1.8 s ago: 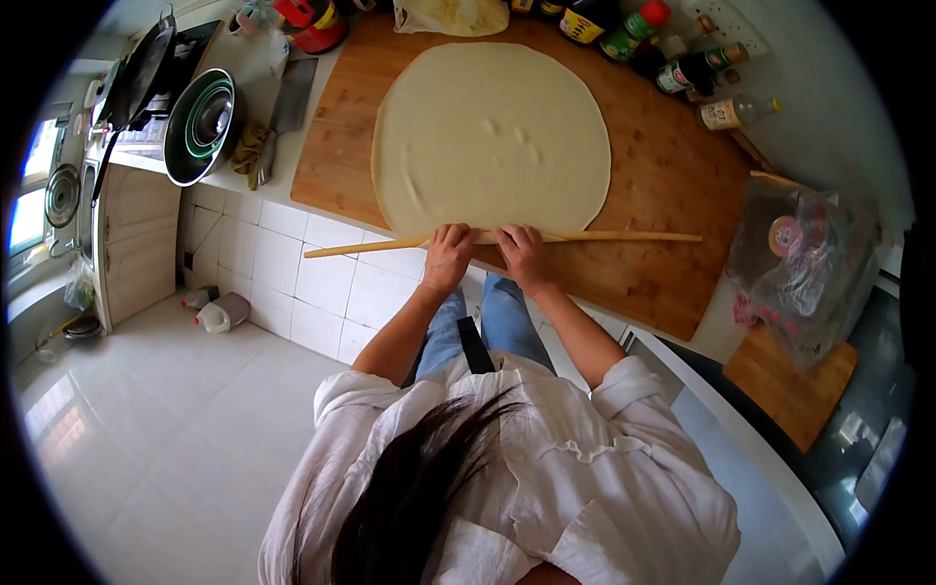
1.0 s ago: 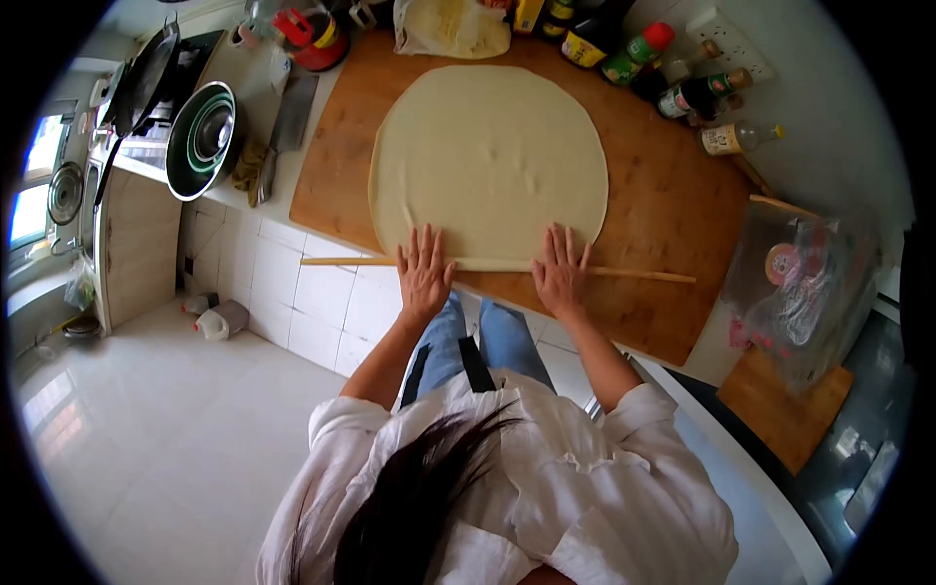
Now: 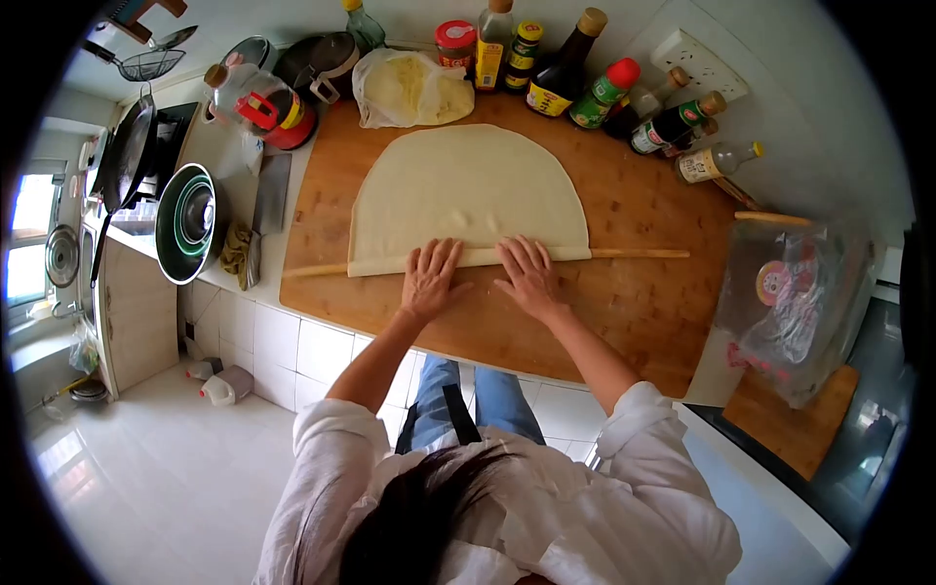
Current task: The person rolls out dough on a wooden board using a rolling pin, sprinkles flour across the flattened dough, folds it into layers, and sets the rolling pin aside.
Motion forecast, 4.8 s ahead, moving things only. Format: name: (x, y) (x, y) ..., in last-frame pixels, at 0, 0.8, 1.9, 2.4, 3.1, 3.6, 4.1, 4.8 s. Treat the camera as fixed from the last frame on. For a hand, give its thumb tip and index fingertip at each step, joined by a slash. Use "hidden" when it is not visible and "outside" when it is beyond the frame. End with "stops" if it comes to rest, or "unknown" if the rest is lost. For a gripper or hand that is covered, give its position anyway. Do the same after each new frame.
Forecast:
long wooden rolling pin: (483, 256) (493, 329) (516, 235) (523, 288) (541, 304) (580, 235) (545, 302) (548, 264)
sheet of dough: (468, 200) (494, 275) (501, 221) (511, 277) (527, 298) (561, 226) (528, 286) (530, 258)
left hand: (468, 274)/(455, 235) (413, 262)/(402, 230) (468, 200)/(461, 172) (459, 279)/(451, 267) (467, 262)/(468, 237) (513, 168)/(510, 156) (451, 249)/(448, 220) (460, 193)/(460, 168)
right hand: (498, 275)/(503, 240) (572, 311)/(593, 292) (541, 211)/(558, 193) (568, 307)/(583, 294) (594, 312)/(612, 298) (636, 230)/(648, 223) (603, 300)/(624, 286) (605, 259)/(625, 246)

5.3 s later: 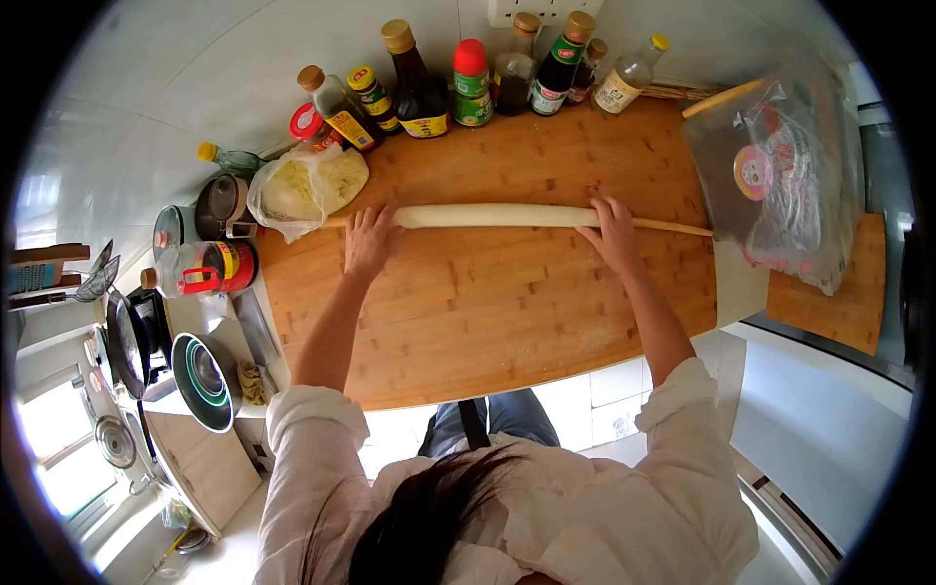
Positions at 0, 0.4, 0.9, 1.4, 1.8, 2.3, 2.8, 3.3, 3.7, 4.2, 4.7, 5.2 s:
long wooden rolling pin: (512, 215) (510, 195) (506, 216) (474, 226) (473, 228) (472, 295) (482, 403) (450, 340) (403, 352) (406, 357) (409, 362) (433, 364)
sheet of dough: (491, 215) (488, 198) (486, 208) (464, 205) (460, 198) (460, 221) (466, 271) stops
left hand: (400, 232)/(392, 200) (370, 226)/(358, 205) (406, 263)/(395, 230) (358, 259)/(345, 244) (333, 277)/(317, 252) (325, 297)/(324, 283) (364, 410)/(363, 403) (354, 354)/(341, 350) (349, 364)/(325, 352) unknown
right hand: (580, 225)/(592, 196) (596, 202)/(614, 177) (561, 215)/(561, 178) (575, 221)/(580, 200) (609, 251)/(601, 232) (622, 297)/(616, 280) (623, 361)/(618, 356) (620, 298)/(615, 289) (348, 213)/(342, 209) (301, 204)/(304, 206) (419, 222)/(419, 218) (485, 322)/(491, 328)

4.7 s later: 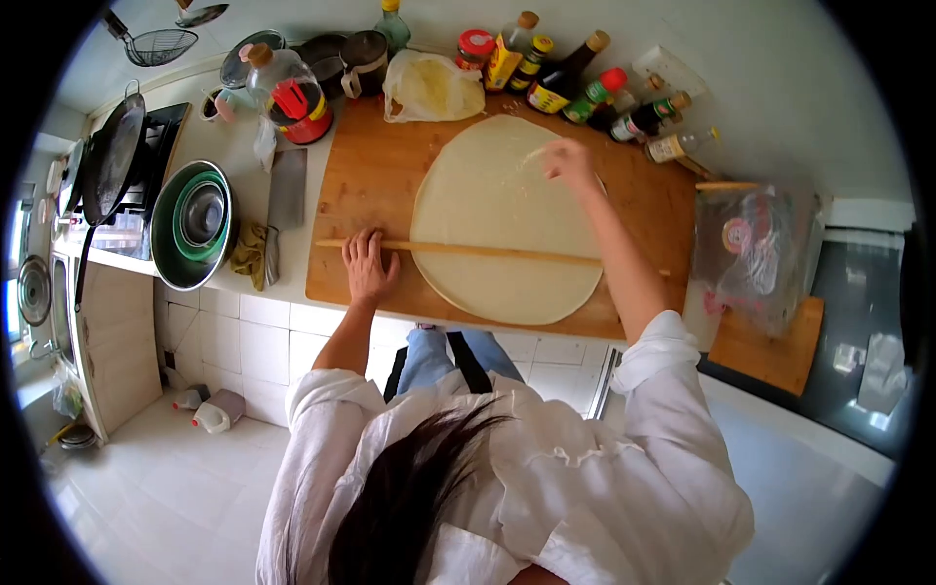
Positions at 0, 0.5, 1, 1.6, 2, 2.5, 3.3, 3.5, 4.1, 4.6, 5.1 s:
long wooden rolling pin: (494, 252) (497, 269) (511, 266) (513, 269) (507, 267) (509, 286) (528, 345) (523, 349) (539, 280) (528, 275) (535, 273)
left hand: (393, 257)/(380, 234) (419, 281)/(407, 270) (412, 267)/(412, 248) (407, 280)/(411, 263) (406, 281)/(410, 265) (418, 301)/(420, 289) (436, 354)/(436, 347) (439, 351)/(440, 344) (433, 272)/(436, 257) (488, 290)/(489, 292) (484, 298)/(493, 272)
right hand: (545, 153)/(543, 152) (561, 244)/(564, 251) (577, 257)/(573, 256) (473, 231)/(474, 198) (446, 165)/(457, 135) (496, 199)/(511, 176) (447, 285)/(449, 254) (484, 316)/(475, 287) (591, 279)/(601, 264) (598, 292)/(610, 276) (530, 289)/(536, 265)

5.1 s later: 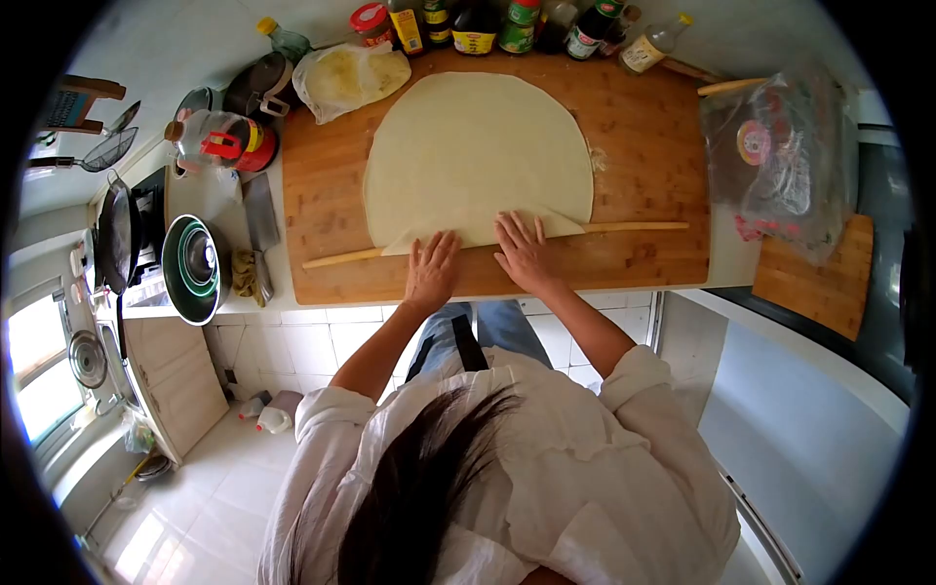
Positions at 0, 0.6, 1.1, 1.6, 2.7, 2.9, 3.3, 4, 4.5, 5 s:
long wooden rolling pin: (493, 234) (490, 270) (492, 230) (491, 196) (496, 159) (503, 256) (500, 228) (502, 202) (505, 224) (499, 221)
sheet of dough: (478, 164) (479, 175) (480, 159) (476, 149) (481, 141) (495, 233) (491, 215) (488, 205) (495, 221) (486, 220)
left hand: (454, 270)/(455, 241) (465, 291)/(469, 269) (480, 233)/(470, 205) (375, 178)/(362, 159) (414, 194)/(410, 167) (434, 261)/(424, 234) (481, 223)/(479, 196) (473, 177)/(465, 153) (415, 224)/(406, 197) (473, 237)/(465, 203)
right hand: (503, 250)/(500, 223) (502, 280)/(496, 267) (485, 220)/(491, 194) (567, 167)/(577, 146) (535, 180)/(536, 157) (544, 255)/(544, 227) (500, 207)/(508, 184) (500, 165)/(512, 138) (599, 149)/(622, 136) (479, 142)/(479, 116)

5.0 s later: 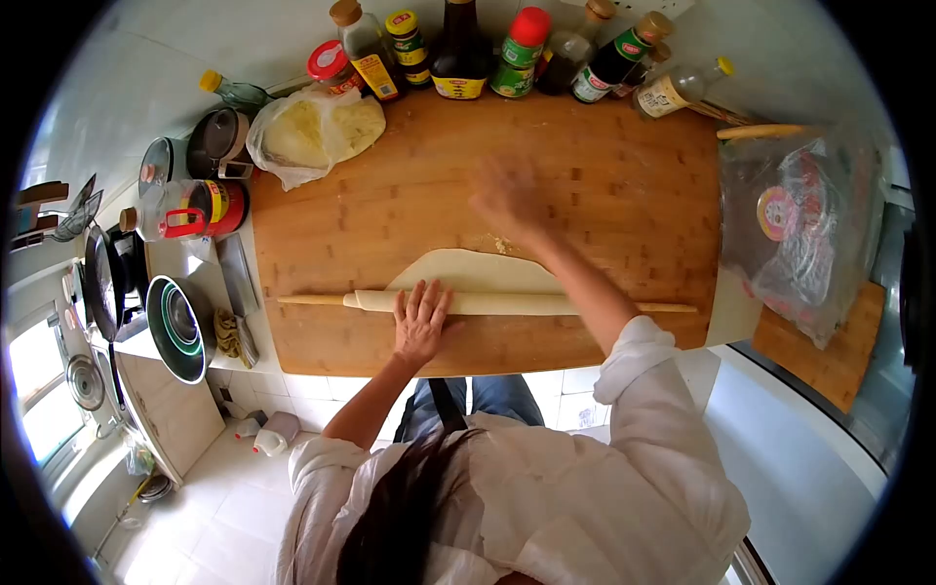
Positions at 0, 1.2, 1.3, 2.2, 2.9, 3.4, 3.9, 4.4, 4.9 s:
long wooden rolling pin: (486, 303) (493, 309) (495, 303) (495, 302) (493, 245) (489, 322) (495, 327) (483, 280) (484, 341)
sheet of dough: (474, 287) (485, 293) (486, 287) (487, 282) (479, 232) (480, 276) (477, 299) (470, 266) (474, 290)
left hand: (458, 318)/(449, 285) (474, 297)/(464, 268) (480, 310)/(477, 283) (399, 322)/(395, 298) (408, 233)/(396, 208) (400, 329)/(388, 304) (397, 331)/(388, 303) (379, 299)/(373, 278) (394, 347)/(390, 331)
right hand: (464, 218)/(464, 183) (496, 287)/(511, 257) (482, 300)/(495, 270) (569, 321)/(580, 295) (529, 236)/(542, 208) (558, 331)/(565, 312) (561, 331)/(569, 308) (557, 294)/(561, 273) (556, 341)/(561, 328)

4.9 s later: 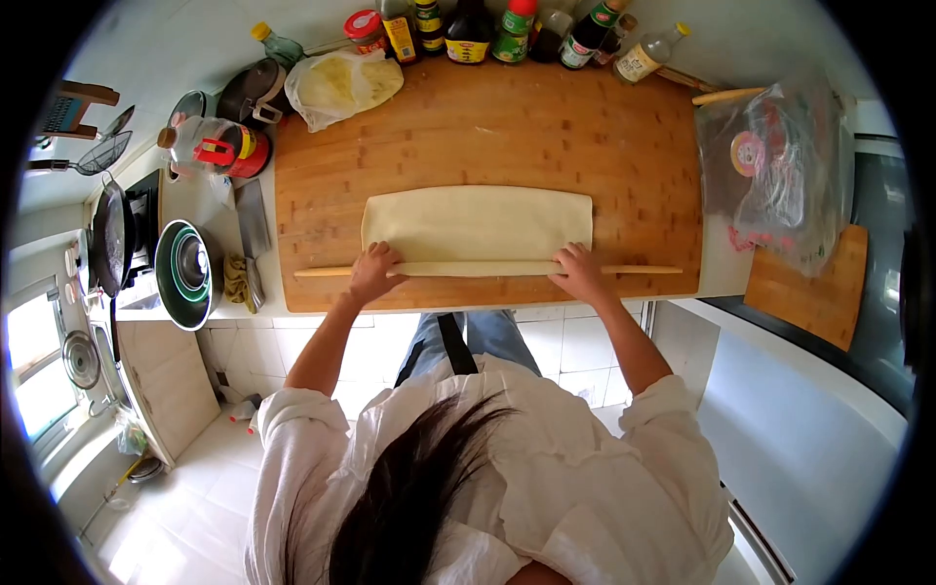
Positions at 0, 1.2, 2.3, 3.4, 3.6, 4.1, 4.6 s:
long wooden rolling pin: (487, 268) (490, 220) (477, 148) (831, 67) (820, 62) (838, 76) (878, 172)
sheet of dough: (477, 231) (476, 209) stops
left hand: (401, 275)/(398, 259) (366, 230)/(368, 214) (466, 249)/(469, 216) (416, 287)/(395, 267) (413, 298)/(391, 280) (424, 272)/(404, 253) (647, 155)/(625, 138)
right hand: (555, 270)/(559, 258) (586, 235)/(581, 221) (607, 201)/(610, 190) (792, 57)/(799, 65) (786, 55)/(793, 63) (776, 42)/(791, 61) (608, 185)/(596, 158)

